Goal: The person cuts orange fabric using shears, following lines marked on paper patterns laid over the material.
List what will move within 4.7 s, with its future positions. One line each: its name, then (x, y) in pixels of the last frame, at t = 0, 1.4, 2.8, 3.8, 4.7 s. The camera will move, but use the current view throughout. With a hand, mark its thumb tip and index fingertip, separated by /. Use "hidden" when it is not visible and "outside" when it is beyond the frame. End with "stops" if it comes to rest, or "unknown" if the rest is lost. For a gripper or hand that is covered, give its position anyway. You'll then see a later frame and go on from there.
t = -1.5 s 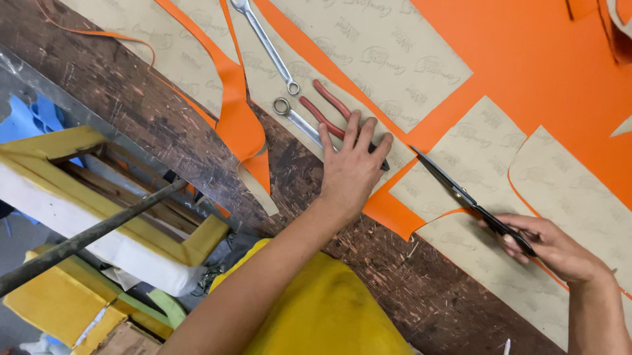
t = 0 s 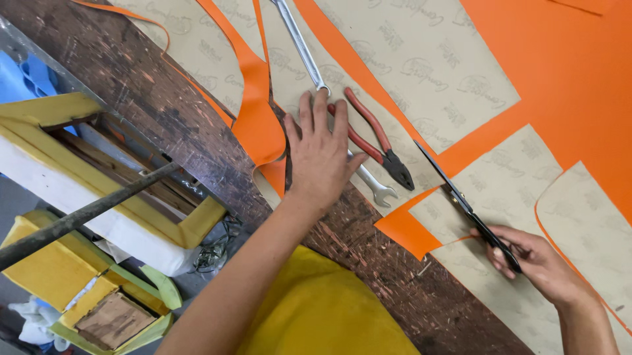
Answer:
black fabric shears: (467, 208) (456, 183) (448, 170) (416, 155) (388, 150)
left hand: (363, 159)/(339, 101) (364, 159)/(341, 102) (312, 98)/(307, 52) (312, 113)/(279, 29) (290, 98)/(266, 3)
right hand: (492, 248)/(476, 230) (485, 224)/(468, 208) (478, 210)/(470, 194) (440, 194)/(433, 180) (402, 194)/(397, 182)

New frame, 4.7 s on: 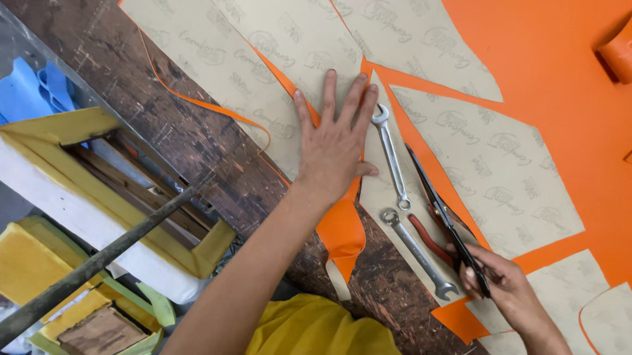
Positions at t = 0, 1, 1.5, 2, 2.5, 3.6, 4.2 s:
black fabric shears: (446, 219) (429, 200) (425, 188) (426, 187) (428, 169) (531, 243) (494, 192)
left hand: (374, 175)/(371, 87) (372, 176)/(370, 84) (372, 176)/(369, 85) (371, 174)/(367, 83) (372, 173)/(367, 83) (281, 149)/(276, 119) (264, 243)/(277, 227)
right hand: (464, 269)/(452, 250) (440, 246)/(430, 231) (439, 235)/(426, 220) (443, 235)/(430, 218) (447, 215)/(434, 198) (501, 288)/(510, 274) (468, 235)/(485, 233)

